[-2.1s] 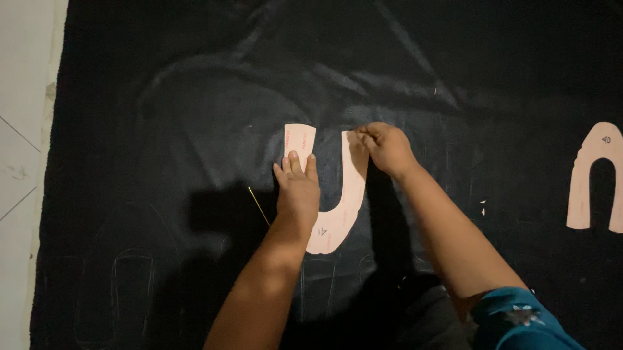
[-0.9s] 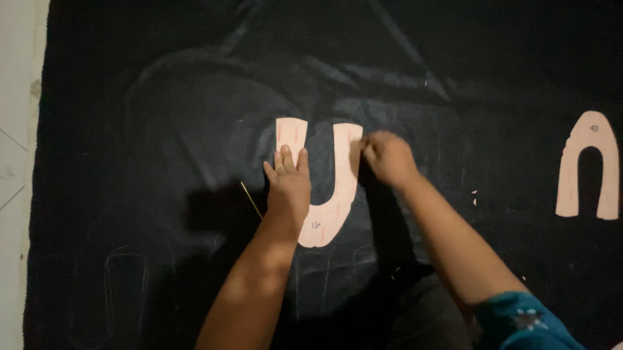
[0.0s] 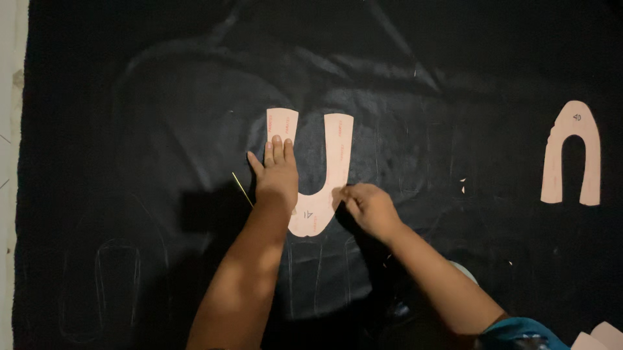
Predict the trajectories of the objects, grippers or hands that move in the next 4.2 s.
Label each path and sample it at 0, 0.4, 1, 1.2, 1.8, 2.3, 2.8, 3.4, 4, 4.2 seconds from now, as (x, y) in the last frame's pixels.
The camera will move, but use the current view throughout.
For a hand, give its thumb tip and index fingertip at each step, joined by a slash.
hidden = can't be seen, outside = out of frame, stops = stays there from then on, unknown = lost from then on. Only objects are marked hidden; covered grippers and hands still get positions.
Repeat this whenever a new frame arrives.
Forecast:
thin yellow marking pen refill: (344, 192) (345, 199) (347, 209) (348, 209) (332, 222) (314, 234) (296, 225) (291, 213) (330, 197) (343, 191)
left hand: (286, 210)/(285, 140) (283, 213)/(286, 137) (287, 216)/(288, 138) (288, 217)/(287, 138) (289, 216)/(288, 138) (291, 214)/(290, 139) (289, 210)/(291, 141) (285, 204)/(288, 141) (286, 204)/(286, 142) (293, 192)/(288, 187)
right hand: (347, 199)/(344, 193) (344, 210)/(340, 203) (349, 216)/(345, 210) (352, 211)/(346, 207) (331, 234)/(326, 227) (320, 245)/(315, 237) (298, 235)/(294, 227) (291, 224)/(288, 216) (311, 236)/(311, 225) (331, 195)/(330, 189)

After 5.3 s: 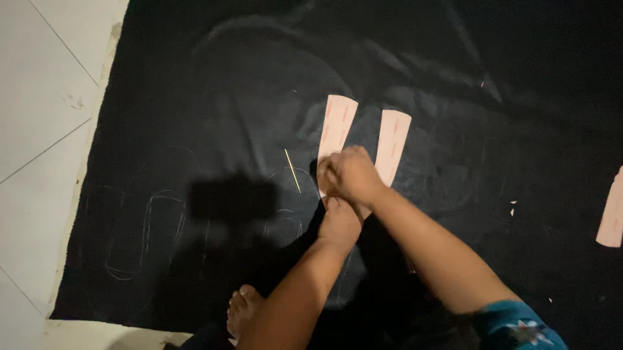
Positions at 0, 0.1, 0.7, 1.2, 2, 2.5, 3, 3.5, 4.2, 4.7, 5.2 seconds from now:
pink U-shaped paper shoe template marked 41: (358, 199) (356, 195) (352, 194) (331, 230) (404, 71) (345, 76) stops
thin yellow marking pen refill: hidden hidden (403, 124) (408, 159) (431, 154) hidden hidden hidden hidden hidden hidden
left hand: (355, 207)/(344, 188) (350, 206)/(338, 183) (302, 191)/(297, 162) (285, 198)/(268, 168) (288, 216)/(278, 197) (292, 165)/(278, 136) (292, 167)/(287, 145) stops
right hand: (327, 174)/(328, 169) (326, 140)/(325, 138) (378, 142)/(407, 108) (389, 177)/(405, 155) (393, 151)/(400, 146) (366, 162)/(372, 150) (366, 168)/(370, 155) (375, 161)/(376, 150) (364, 170)/(372, 149) stops

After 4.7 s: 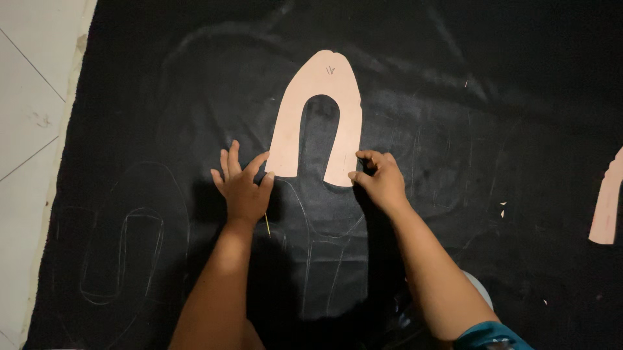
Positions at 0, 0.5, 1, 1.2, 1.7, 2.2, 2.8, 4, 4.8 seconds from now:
left hand: (275, 172)/(271, 152) (274, 172)/(269, 152) (272, 173)/(269, 155) (272, 173)/(269, 154) (273, 172)/(269, 154) (274, 174)/(269, 155) (273, 173)/(269, 155) (272, 171)/(268, 156) (337, 159)/(309, 118)
right hand: (350, 177)/(360, 155) (351, 176)/(360, 156) (351, 176)/(358, 156) (352, 174)/(360, 154) (359, 167)/(362, 152) (356, 171)/(362, 156) (351, 176)/(361, 155) stops

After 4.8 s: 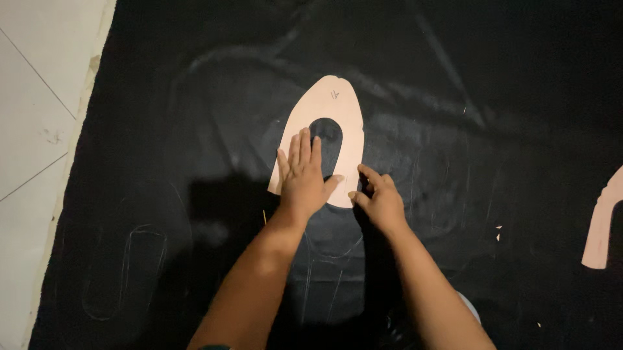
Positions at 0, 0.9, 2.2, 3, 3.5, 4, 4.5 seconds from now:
thin yellow marking pen refill: hidden (280, 173) hidden (311, 94) (314, 87) (328, 77) (342, 73)
left hand: (339, 179)/(313, 138) (341, 179)/(320, 138) (349, 183)/(324, 141) (350, 180)/(320, 143) (347, 183)/(323, 144) (344, 189)/(335, 117) (331, 172)/(335, 114)
right hand: (350, 196)/(361, 167) (280, 177)/(278, 176) (295, 144)/(295, 138) (310, 95)/(311, 92) (310, 89)/(313, 86) (324, 75)/(329, 74) (338, 76)/(340, 73)

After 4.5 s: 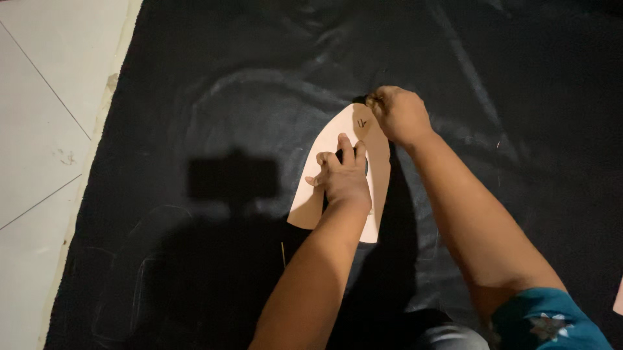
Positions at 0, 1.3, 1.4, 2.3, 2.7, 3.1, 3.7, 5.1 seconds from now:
thin yellow marking pen refill: (373, 97) (376, 107) (383, 121) (391, 149) (380, 226) hidden hidden (386, 239)
left hand: (353, 197)/(360, 136) (360, 219)/(352, 141) (363, 217)/(352, 140) (363, 217)/(351, 141) (363, 217)/(352, 142) (368, 216)/(355, 143) (373, 213)/(357, 143) (368, 216)/(354, 148)
right hand: (369, 101)/(370, 96) (372, 107)/(374, 103) (380, 124)/(383, 120) (389, 156)/(392, 153) (383, 231)/(381, 226) (388, 214)/(386, 209) (389, 230)/(387, 223) (388, 247)/(386, 240)

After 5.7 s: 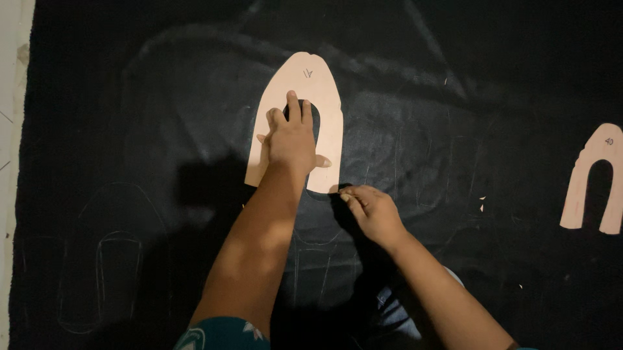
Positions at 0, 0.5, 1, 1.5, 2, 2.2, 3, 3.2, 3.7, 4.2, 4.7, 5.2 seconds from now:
thin yellow marking pen refill: (346, 192) (330, 195) (319, 194) (316, 193) (329, 195) (315, 190) (315, 174) (313, 185) (328, 178) (316, 177) (323, 147) hidden
left hand: (328, 169)/(305, 101) (327, 168)/(305, 101) (328, 170)/(304, 102) (328, 171)/(305, 102) (329, 169)/(304, 103) (329, 169)/(305, 101) (328, 169)/(304, 101) (329, 169)/(307, 101) (298, 144)/(281, 95) (263, 145)/(277, 113) (249, 147)/(278, 113) (251, 155)/(279, 115)
right hand: (345, 198)/(343, 193) (332, 201)/(329, 196) (326, 203)/(321, 197) (324, 203)/(319, 198) (331, 202)/(331, 197) (321, 201)/(320, 194) (317, 186)/(316, 179) (317, 199)/(316, 192) (329, 184)/(328, 180) (321, 177)/(320, 172) (321, 149)/(324, 145) (325, 129)/(329, 126)

